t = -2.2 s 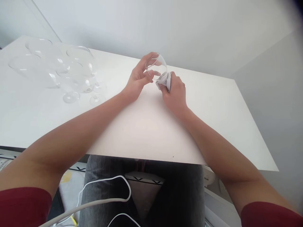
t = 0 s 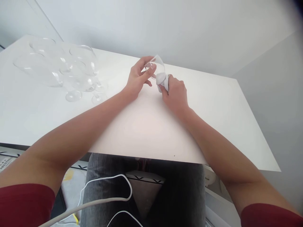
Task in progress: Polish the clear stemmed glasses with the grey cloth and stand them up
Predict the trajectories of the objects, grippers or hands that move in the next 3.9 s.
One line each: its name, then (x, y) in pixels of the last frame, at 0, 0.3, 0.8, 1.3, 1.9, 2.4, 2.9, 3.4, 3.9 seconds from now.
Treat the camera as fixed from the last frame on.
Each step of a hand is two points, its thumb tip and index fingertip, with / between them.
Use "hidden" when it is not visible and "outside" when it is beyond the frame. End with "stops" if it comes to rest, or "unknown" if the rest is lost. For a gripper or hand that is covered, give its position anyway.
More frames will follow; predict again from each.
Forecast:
grey cloth: (162, 81) (164, 85) (181, 74) (182, 78) (178, 76) (177, 86) (179, 84) (189, 70) (189, 70)
small clear stemmed glass: (157, 68) (156, 70) (155, 63) (162, 71) (158, 72) (161, 78) (163, 78) (161, 75) (161, 77)
left hand: (156, 64)/(156, 61) (154, 61)/(157, 60) (154, 62)/(149, 50) (162, 80)/(157, 63) (158, 78)/(154, 64) (167, 84)/(159, 69) (167, 85)/(162, 69) (162, 72)/(158, 70) (161, 74)/(158, 70)
right hand: (157, 84)/(161, 86) (163, 75)/(162, 85) (195, 64)/(181, 70) (191, 63)/(182, 72) (182, 65)/(178, 70) (179, 69)/(175, 80) (184, 67)/(179, 80) (182, 67)/(182, 77) (184, 69)/(181, 78)

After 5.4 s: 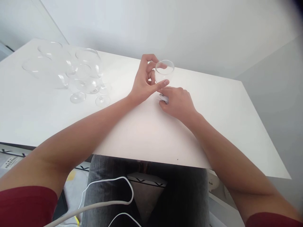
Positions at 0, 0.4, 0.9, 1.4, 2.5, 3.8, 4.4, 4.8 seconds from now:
grey cloth: (164, 98) (165, 96) (178, 93) (160, 95) (181, 68) (175, 85) (171, 83) (168, 82)
small clear stemmed glass: (164, 76) (180, 72) (203, 72) (210, 70) stops
tall clear stemmed glass: (85, 83) (85, 83) (85, 83) (85, 83) hidden (158, 72) (155, 70) (156, 68)
left hand: (168, 82)/(161, 60) (163, 71)/(159, 68) (162, 70)/(159, 74) (158, 63)/(150, 82) unknown
right hand: (165, 100)/(159, 96) (168, 101)/(166, 96) (180, 98)/(183, 95) (162, 99)/(163, 97) (177, 66)/(173, 70) (187, 70)/(180, 84) unknown

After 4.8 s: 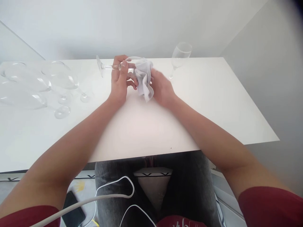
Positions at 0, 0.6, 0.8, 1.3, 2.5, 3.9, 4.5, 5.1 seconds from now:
grey cloth: (144, 78) (148, 72) (142, 79) (146, 73) (143, 81) (143, 80) (149, 77) (149, 77)
tall clear stemmed glass: (129, 67) (130, 66) (132, 70) (133, 66) (133, 66) (133, 69) (135, 68) (136, 69)
left hand: (126, 57)/(131, 63) (125, 57)/(133, 64) (125, 58)/(135, 66) (128, 60)/(134, 61) (132, 63)/(134, 61) (128, 62)/(133, 65) (137, 72)/(133, 63) (135, 68)/(135, 65)
right hand: (147, 71)/(140, 75) (148, 79)/(145, 71) (143, 84)/(140, 84) (147, 74)/(145, 77) (141, 86)/(134, 74) (144, 87)/(137, 73) (148, 82)/(142, 68) (146, 81)/(140, 68)

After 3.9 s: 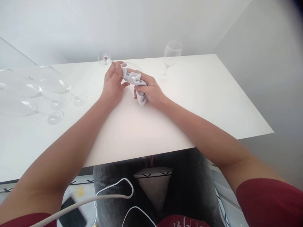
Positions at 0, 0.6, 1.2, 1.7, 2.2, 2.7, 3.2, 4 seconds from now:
grey cloth: (135, 80) (141, 76) (141, 77) (149, 66) (150, 67) (156, 62) (131, 62) (135, 67)
tall clear stemmed glass: (125, 70) (126, 68) (127, 69) (134, 67) (138, 71) (139, 70) (132, 77) (133, 81)
left hand: (119, 62)/(125, 66) (128, 72)/(125, 63) (125, 68)/(126, 65) (127, 70)/(126, 65) (125, 68)/(137, 78) (134, 79)/(142, 77) (126, 62)/(135, 80) (127, 64)/(134, 87)
right hand: (137, 87)/(129, 73) (140, 81)/(133, 68) (138, 81)/(132, 68) (150, 58)/(147, 70) (151, 57)/(148, 68) (147, 64)/(143, 58) (134, 78)/(126, 73) (135, 75)/(133, 64)

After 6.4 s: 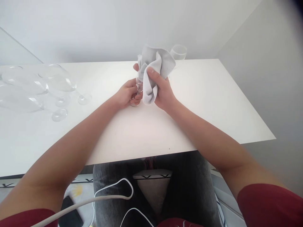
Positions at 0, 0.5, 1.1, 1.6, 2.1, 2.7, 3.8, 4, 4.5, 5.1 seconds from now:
grey cloth: (153, 68) (153, 72) (156, 75) (161, 72) (158, 75) (159, 75) (157, 76) (160, 75) (156, 76) (152, 76)
tall clear stemmed glass: (144, 74) (147, 70) (152, 72) (156, 72) (152, 78) (156, 76) (154, 77) (155, 78) (152, 73) (150, 72)
left hand: (147, 87)/(140, 91) (146, 81)/(141, 89) (148, 83)/(143, 94) (153, 93)/(140, 97) (146, 86)/(138, 97) (152, 91)/(140, 98) (152, 94)/(141, 97) (153, 89)/(141, 97) (151, 87)/(142, 97) (150, 88)/(143, 95)
right hand: (146, 65)/(143, 69) (139, 72)/(145, 73) (166, 55)/(151, 67) (150, 65)/(156, 75) (159, 65)/(148, 69) (150, 67)/(153, 68) (148, 69)/(155, 67) (155, 64)/(155, 70) (153, 64)/(147, 71) (139, 75)/(144, 80)

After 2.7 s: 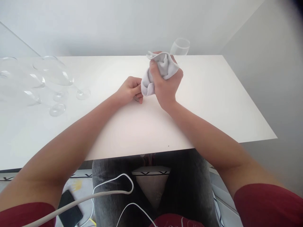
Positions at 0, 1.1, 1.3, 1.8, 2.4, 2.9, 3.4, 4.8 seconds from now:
grey cloth: (160, 69) (158, 71) (161, 70) (156, 70) (153, 70) (159, 68) (162, 66) (151, 68)
tall clear stemmed glass: (156, 71) (154, 72) (155, 73) (153, 67) (151, 67) (154, 69) (157, 68) (151, 63)
right hand: (151, 60)/(154, 62) (148, 63)/(156, 61) (156, 58)/(155, 65) (154, 57)/(147, 65) (138, 69)/(144, 74) (162, 50)/(152, 59) (148, 61)/(158, 60) (139, 67)/(143, 75)

